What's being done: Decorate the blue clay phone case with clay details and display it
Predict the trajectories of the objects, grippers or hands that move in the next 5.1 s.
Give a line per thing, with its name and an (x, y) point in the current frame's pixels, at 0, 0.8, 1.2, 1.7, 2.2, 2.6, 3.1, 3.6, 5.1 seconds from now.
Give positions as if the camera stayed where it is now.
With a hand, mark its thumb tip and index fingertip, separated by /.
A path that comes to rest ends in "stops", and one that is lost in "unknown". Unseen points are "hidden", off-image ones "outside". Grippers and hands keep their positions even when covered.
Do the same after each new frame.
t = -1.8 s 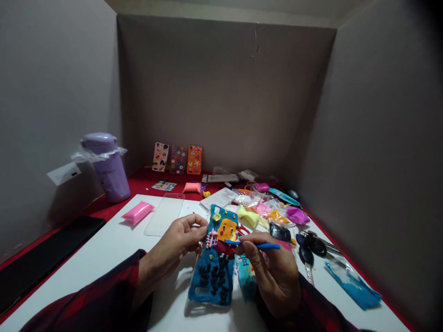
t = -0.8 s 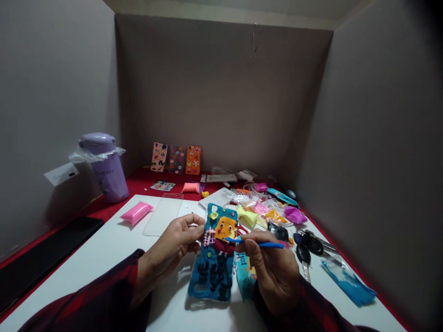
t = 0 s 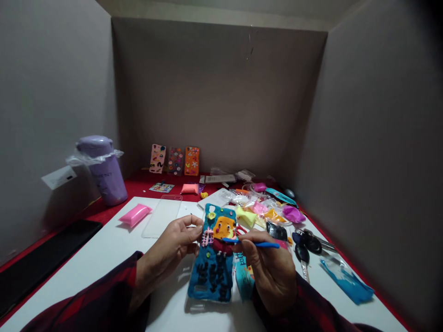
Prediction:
blue clay-decorated phone case: (215, 251) (215, 251) (215, 251) (214, 251) (215, 251) (215, 252) (211, 237) (207, 226) (220, 226)
blue sculpting tool: (251, 243) (250, 243) (250, 243) (251, 243) (250, 242) (250, 243) (260, 238) (260, 227) (264, 222)
left hand: (206, 226)/(204, 230) (206, 226)/(205, 230) (207, 227)/(205, 230) (207, 227)/(206, 229) (207, 226)/(205, 230) (207, 227)/(206, 230) (200, 216)/(202, 220) (193, 211)/(199, 208) (211, 214)/(223, 208)
right hand: (247, 244)/(242, 241) (246, 243)/(240, 240) (245, 242)/(239, 240) (247, 242)/(242, 240) (245, 243)/(239, 242) (244, 242)/(239, 240) (254, 238)/(247, 233) (252, 228)/(245, 223) (253, 214)/(245, 206)

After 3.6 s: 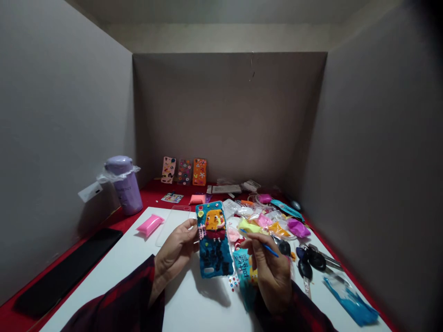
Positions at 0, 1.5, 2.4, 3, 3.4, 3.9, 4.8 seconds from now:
blue clay-decorated phone case: (214, 239) (225, 241) stops
blue sculpting tool: (262, 243) (266, 239) (255, 250) stops
left hand: (202, 225)/(207, 222) (217, 229)/(229, 223) (217, 230)/(228, 225) (218, 231)/(229, 225) (219, 232)/(230, 232) (218, 233)/(229, 233) (219, 231)/(231, 229)
right hand: (254, 244)/(248, 238) (255, 231)/(249, 222) (248, 247)/(243, 244) (249, 250)/(244, 247) stops

